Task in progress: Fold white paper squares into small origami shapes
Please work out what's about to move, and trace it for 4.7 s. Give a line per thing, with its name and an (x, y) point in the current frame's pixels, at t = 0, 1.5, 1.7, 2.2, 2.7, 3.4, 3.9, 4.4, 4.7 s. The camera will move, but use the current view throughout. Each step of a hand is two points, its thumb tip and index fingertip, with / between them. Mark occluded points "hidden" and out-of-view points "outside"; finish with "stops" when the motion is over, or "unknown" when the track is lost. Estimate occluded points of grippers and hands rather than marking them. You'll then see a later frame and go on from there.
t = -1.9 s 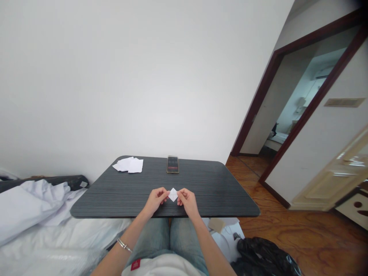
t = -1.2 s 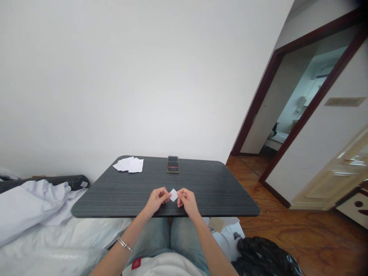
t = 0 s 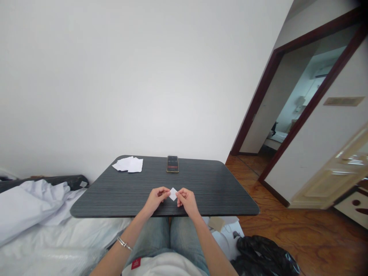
left hand: (172, 193)/(172, 195) (169, 190)/(172, 188) (170, 192)/(172, 186) (171, 192)/(172, 191) (171, 193)/(173, 190) (171, 195)/(174, 192) (171, 194)/(173, 195) (171, 192)/(170, 197) (171, 193)/(169, 196)
right hand: (177, 192)/(177, 197) (178, 192)/(180, 188) (178, 193)/(181, 187) (172, 200)/(176, 193) (175, 196)/(177, 192) (178, 192)/(177, 192) (176, 195)/(175, 195) stops

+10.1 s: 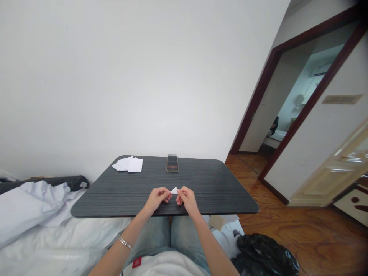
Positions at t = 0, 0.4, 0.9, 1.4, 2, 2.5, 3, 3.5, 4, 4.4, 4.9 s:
left hand: (171, 192)/(172, 196) (170, 189)/(172, 195) (171, 191)/(172, 197) (172, 192)/(172, 198) (169, 190)/(171, 187) (171, 193)/(173, 192) (171, 193)/(172, 192) (170, 192)/(169, 194) (171, 193)/(170, 191) stops

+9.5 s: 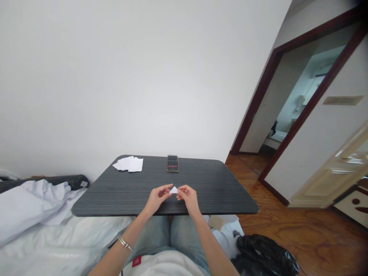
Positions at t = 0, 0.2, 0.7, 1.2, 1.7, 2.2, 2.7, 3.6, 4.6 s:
left hand: (172, 194)/(174, 187) (171, 194)/(174, 191) stops

